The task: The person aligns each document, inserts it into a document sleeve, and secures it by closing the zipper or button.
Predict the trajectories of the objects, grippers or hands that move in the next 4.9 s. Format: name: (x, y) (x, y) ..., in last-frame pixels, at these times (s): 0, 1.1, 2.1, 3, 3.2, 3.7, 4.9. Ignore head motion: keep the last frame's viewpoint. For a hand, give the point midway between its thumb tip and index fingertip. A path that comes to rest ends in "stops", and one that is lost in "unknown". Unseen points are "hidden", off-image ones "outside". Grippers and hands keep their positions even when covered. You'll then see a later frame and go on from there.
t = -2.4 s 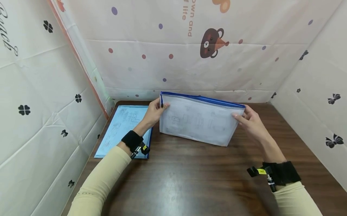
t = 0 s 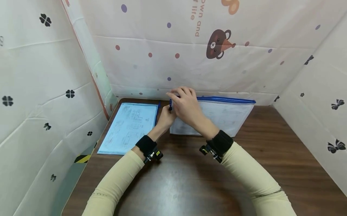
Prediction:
left hand: (177, 113) (184, 106) stops
right hand: (170, 97) (176, 94) (183, 91) (188, 90) (191, 90) (194, 90) (203, 92)

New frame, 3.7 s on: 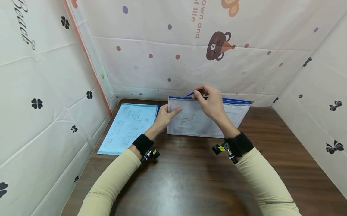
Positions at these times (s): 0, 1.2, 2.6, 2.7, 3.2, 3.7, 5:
right hand: (195, 91) (203, 93) (212, 90) (213, 91) (215, 91) (220, 91) (229, 90)

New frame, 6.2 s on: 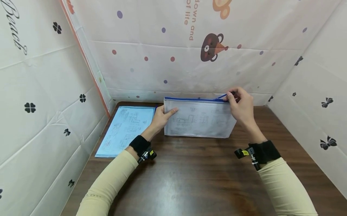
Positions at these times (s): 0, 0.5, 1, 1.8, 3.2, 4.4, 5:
right hand: (230, 91) (234, 92) (237, 91) (247, 91) (259, 91) (265, 94) (243, 93)

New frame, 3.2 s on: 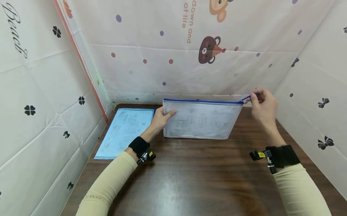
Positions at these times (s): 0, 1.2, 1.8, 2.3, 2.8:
right hand: (256, 92) (262, 95) (240, 94) (212, 102) (215, 110)

